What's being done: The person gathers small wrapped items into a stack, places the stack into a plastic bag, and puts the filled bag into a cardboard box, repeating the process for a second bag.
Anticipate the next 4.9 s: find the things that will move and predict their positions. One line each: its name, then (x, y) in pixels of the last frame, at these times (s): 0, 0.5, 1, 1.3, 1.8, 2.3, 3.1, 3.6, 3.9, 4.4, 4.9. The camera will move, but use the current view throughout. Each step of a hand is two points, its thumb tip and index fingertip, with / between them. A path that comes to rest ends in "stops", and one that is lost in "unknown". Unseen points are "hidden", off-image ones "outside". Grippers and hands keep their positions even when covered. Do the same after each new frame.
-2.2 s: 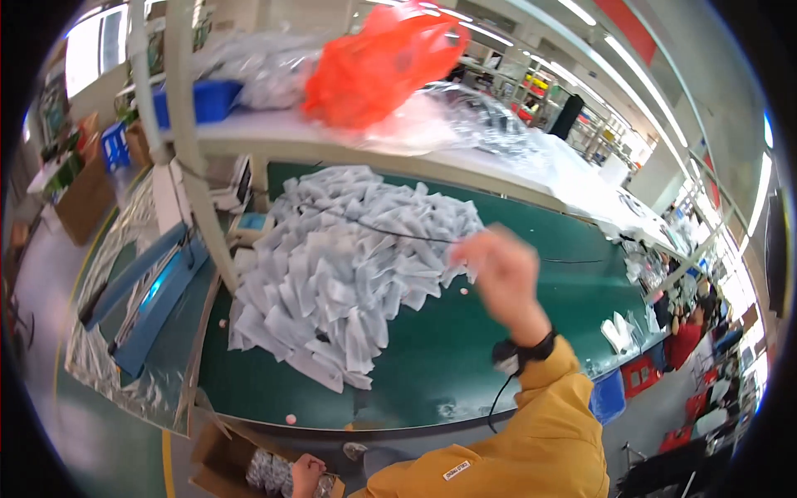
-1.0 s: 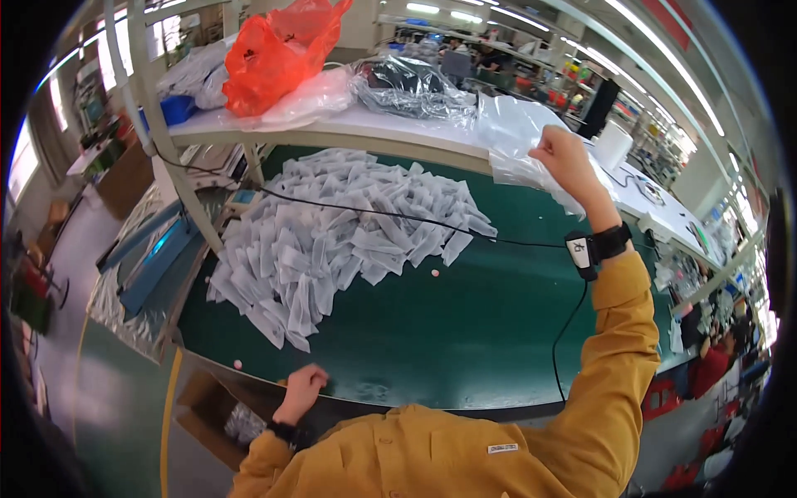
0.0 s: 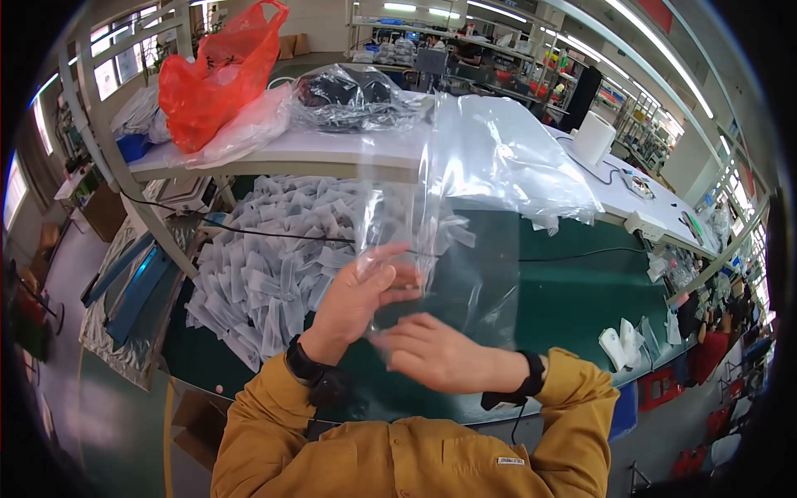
clear plastic bag: (436, 268) (384, 350) (371, 356) (361, 346) (407, 347) (434, 341) (501, 320) (491, 325) stops
stack of small white wrapped items: hidden hidden hidden hidden hidden hidden (318, 325) (350, 358) (352, 373) (369, 382) (384, 394)
left hand: (385, 261)/(401, 243) (338, 322)/(352, 311) (343, 312)/(351, 304) (404, 345)/(397, 341) (385, 331)/(385, 336) (470, 378)/(466, 375) (320, 348)/(318, 321) (352, 384)/(362, 358) (354, 398)/(345, 365) (367, 404)/(355, 374) (375, 412)/(371, 397)
right hand: (399, 365)/(398, 356) (427, 308)/(432, 261) (422, 334)/(426, 340) (414, 332)/(424, 346) (467, 344)/(474, 346) (449, 354)/(446, 332) (515, 341)/(513, 332) (385, 355)/(381, 335) (374, 359)/(372, 351) (387, 376)/(381, 367) (391, 368)/(391, 363)

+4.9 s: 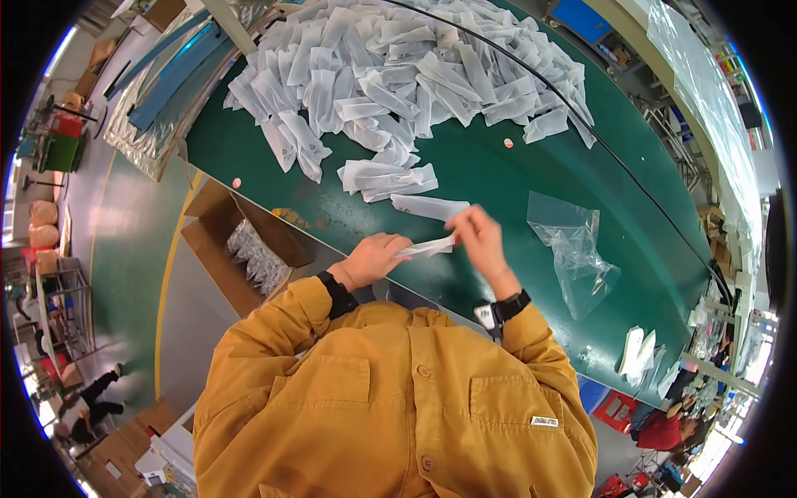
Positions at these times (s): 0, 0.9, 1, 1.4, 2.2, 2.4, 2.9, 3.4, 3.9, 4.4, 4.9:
stack of small white wrapped items: (423, 249) (418, 251) (418, 251) (420, 254) (428, 263) (428, 260) (422, 252) (416, 247) (408, 247) (408, 235) (389, 224)
small white wrapped item: (430, 208) (420, 243) (419, 243) hidden hidden hidden hidden hidden hidden hidden hidden
small white wrapped item: hidden hidden hidden hidden (403, 191) (403, 191) (409, 213) hidden hidden hidden hidden
small white wrapped item: hidden hidden hidden hidden (374, 171) (374, 171) (374, 171) (372, 176) (377, 188) hidden hidden
left hand: (404, 264)/(407, 246) (396, 258)/(403, 252) (396, 259)/(403, 252) (401, 265)/(409, 239) (409, 266)/(414, 248) (405, 268)/(414, 250) (403, 263)/(410, 236) (399, 267)/(404, 233) (391, 267)/(397, 230) (388, 254)/(400, 217) (391, 214)/(394, 201)
right hand: (449, 226)/(451, 220) (420, 204)/(422, 189) (409, 188)/(413, 172) (365, 171)/(365, 165) (447, 236)/(436, 225) (447, 237)/(436, 229) (435, 213)/(429, 204) (404, 171)/(397, 162) (411, 196)/(408, 185) (416, 240)/(419, 206) (388, 251)/(402, 202)

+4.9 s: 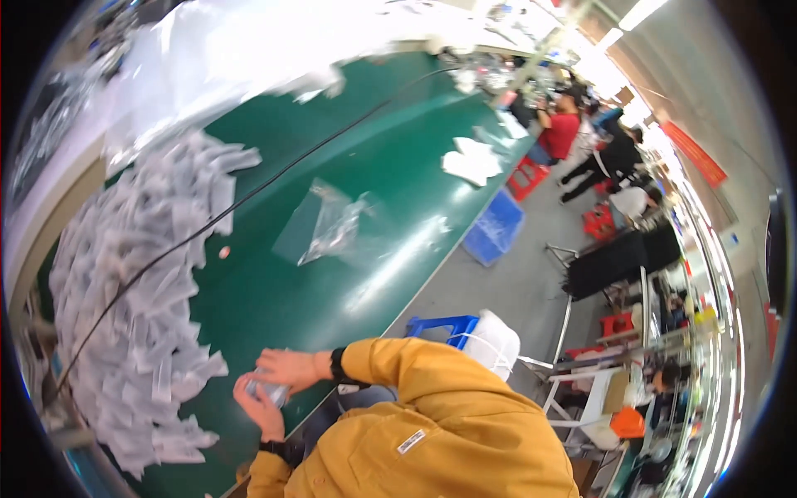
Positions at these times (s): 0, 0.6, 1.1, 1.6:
clear plastic bag: (326, 224) (326, 224) (335, 233) (359, 242)
stack of small white wrapped items: (268, 390) (389, 248) (340, 244) (359, 218)
left hand: (260, 386)/(249, 378) (324, 281)/(305, 270) (367, 263)/(372, 253) (408, 288)/(415, 270)
right hand: (293, 397)/(250, 374) (391, 287)/(393, 234) (347, 262)/(348, 249) (351, 241)/(369, 212)

